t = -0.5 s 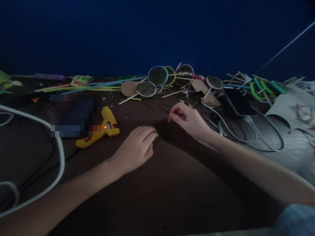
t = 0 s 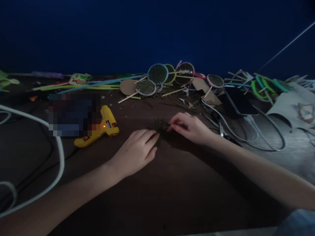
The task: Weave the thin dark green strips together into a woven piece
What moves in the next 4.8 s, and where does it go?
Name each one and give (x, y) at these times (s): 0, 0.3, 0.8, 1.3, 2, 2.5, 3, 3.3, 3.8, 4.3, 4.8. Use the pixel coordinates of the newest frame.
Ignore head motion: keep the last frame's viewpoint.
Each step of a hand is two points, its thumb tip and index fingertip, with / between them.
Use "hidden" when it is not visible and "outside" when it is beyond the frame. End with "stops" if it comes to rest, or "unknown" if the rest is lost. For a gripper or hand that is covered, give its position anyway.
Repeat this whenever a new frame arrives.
thin dark green strip: (165, 123) (165, 119) (169, 112) (168, 122) (166, 125) (165, 125) (167, 117) (164, 108) (158, 107) stops
left hand: (155, 146)/(159, 136) (150, 143)/(156, 134) (153, 143)/(158, 132) (155, 142)/(161, 131) (149, 138)/(155, 136) (146, 138)/(154, 137) (147, 137)/(152, 137) (146, 128)/(149, 128) (152, 125)/(151, 118) (154, 125)/(152, 112) (154, 125)/(152, 113)
right hand: (173, 126)/(174, 126) (173, 124)/(174, 124) (175, 119)/(176, 119) (176, 127)/(176, 128) (174, 129)/(174, 130) (173, 128)/(173, 130) (173, 122)/(174, 123) (169, 110)/(171, 111) (166, 111)/(168, 112) stops

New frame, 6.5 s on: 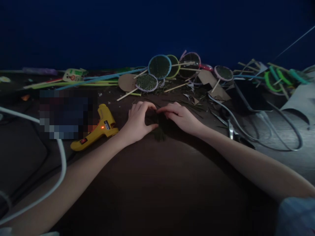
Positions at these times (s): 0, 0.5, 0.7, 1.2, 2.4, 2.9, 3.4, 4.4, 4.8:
left hand: (155, 124)/(154, 111) (156, 125)/(155, 110) (155, 124)/(152, 110) (155, 124)/(154, 110) (155, 125)/(158, 109) (155, 126)/(159, 112) (155, 126)/(160, 114) (158, 122)/(157, 124) (156, 123)/(156, 125)
right hand: (168, 113)/(156, 114) (167, 115)/(156, 117) (168, 116)/(156, 117) (168, 116)/(158, 117) (163, 119)/(165, 120) (162, 121)/(166, 121) (164, 123)/(168, 122) (163, 118)/(162, 122) (163, 119)/(160, 112)

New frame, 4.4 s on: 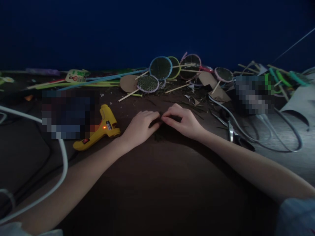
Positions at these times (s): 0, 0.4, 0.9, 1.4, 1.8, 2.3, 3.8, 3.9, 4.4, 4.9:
left hand: (159, 123)/(158, 124) (157, 123)/(157, 126) (157, 123)/(157, 126) (156, 124)/(157, 125) (156, 123)/(158, 125) (157, 127)/(159, 122) (159, 129)/(159, 114) (159, 129)/(159, 116) (160, 130)/(159, 120) (160, 129)/(161, 122)
right hand: (164, 118)/(163, 122) (164, 119)/(161, 112) (165, 120)/(161, 111) (165, 115)/(165, 116) (164, 122)/(163, 123) (165, 120)/(163, 122) (171, 120)/(167, 120) (169, 121)/(167, 122) stops

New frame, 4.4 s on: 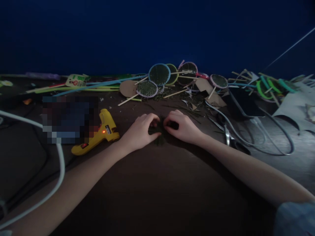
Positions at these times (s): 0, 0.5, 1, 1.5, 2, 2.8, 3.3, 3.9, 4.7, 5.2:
woven piece of dark green strips: (161, 130) (161, 130) (161, 130) (161, 131) (158, 132) (157, 125) (159, 124) (159, 124) (161, 128) (160, 128)
left hand: (159, 134)/(158, 124) (159, 133)/(160, 126) (159, 133)/(160, 126) (154, 129)/(160, 125) (144, 122)/(151, 124) (146, 122)/(152, 120) (154, 127)/(156, 122) (154, 127)/(156, 122) (156, 131)/(161, 135) (151, 123)/(158, 125)
right hand: (168, 127)/(166, 129) (169, 127)/(167, 128) (168, 127)/(166, 127) (174, 125)/(168, 127) (176, 127)/(170, 135) (166, 129)/(164, 127) (163, 127)/(162, 124) (163, 128)/(161, 124) (184, 111)/(181, 107) (185, 104)/(183, 103)

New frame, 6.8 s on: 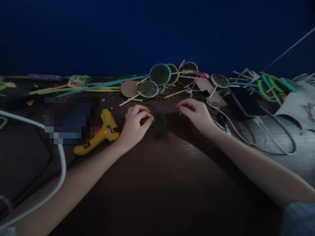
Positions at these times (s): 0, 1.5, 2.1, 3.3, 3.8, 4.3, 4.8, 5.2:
thin dark green strip: (169, 113) (179, 107) (167, 117) (161, 120) (160, 119) (160, 118) (160, 119) (162, 107)
left hand: (151, 117)/(151, 122) (140, 117)/(143, 112) (143, 111)/(148, 113) (155, 119)/(152, 121) (154, 117)/(153, 125) (153, 116)/(153, 124) (154, 118)/(153, 122) (156, 124)/(154, 120)
right hand: (180, 109)/(177, 110) (185, 107)/(185, 105) (173, 115)/(175, 114) (165, 121)/(167, 123) (166, 119)/(165, 121) (166, 120)/(163, 120) (165, 121)/(164, 123) (169, 112)/(166, 113)

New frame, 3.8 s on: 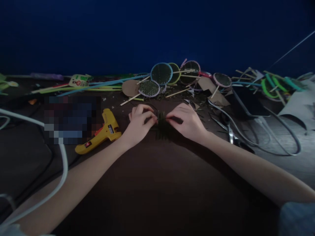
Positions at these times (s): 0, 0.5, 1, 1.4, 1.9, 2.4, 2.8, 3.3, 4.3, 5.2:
thin dark green strip: (162, 119) (161, 118) (161, 118) (163, 107) (160, 109) (161, 108) (162, 108) stops
left hand: (155, 116)/(155, 124) (155, 115)/(154, 123) (155, 117)/(154, 122) (157, 123)/(155, 120) (157, 124)/(156, 120) (158, 124)/(156, 116) stops
right hand: (168, 119)/(166, 121) (168, 119)/(165, 120) (167, 120)/(166, 122) (171, 112)/(167, 112) (168, 115)/(166, 116) (169, 114)/(167, 116) stops

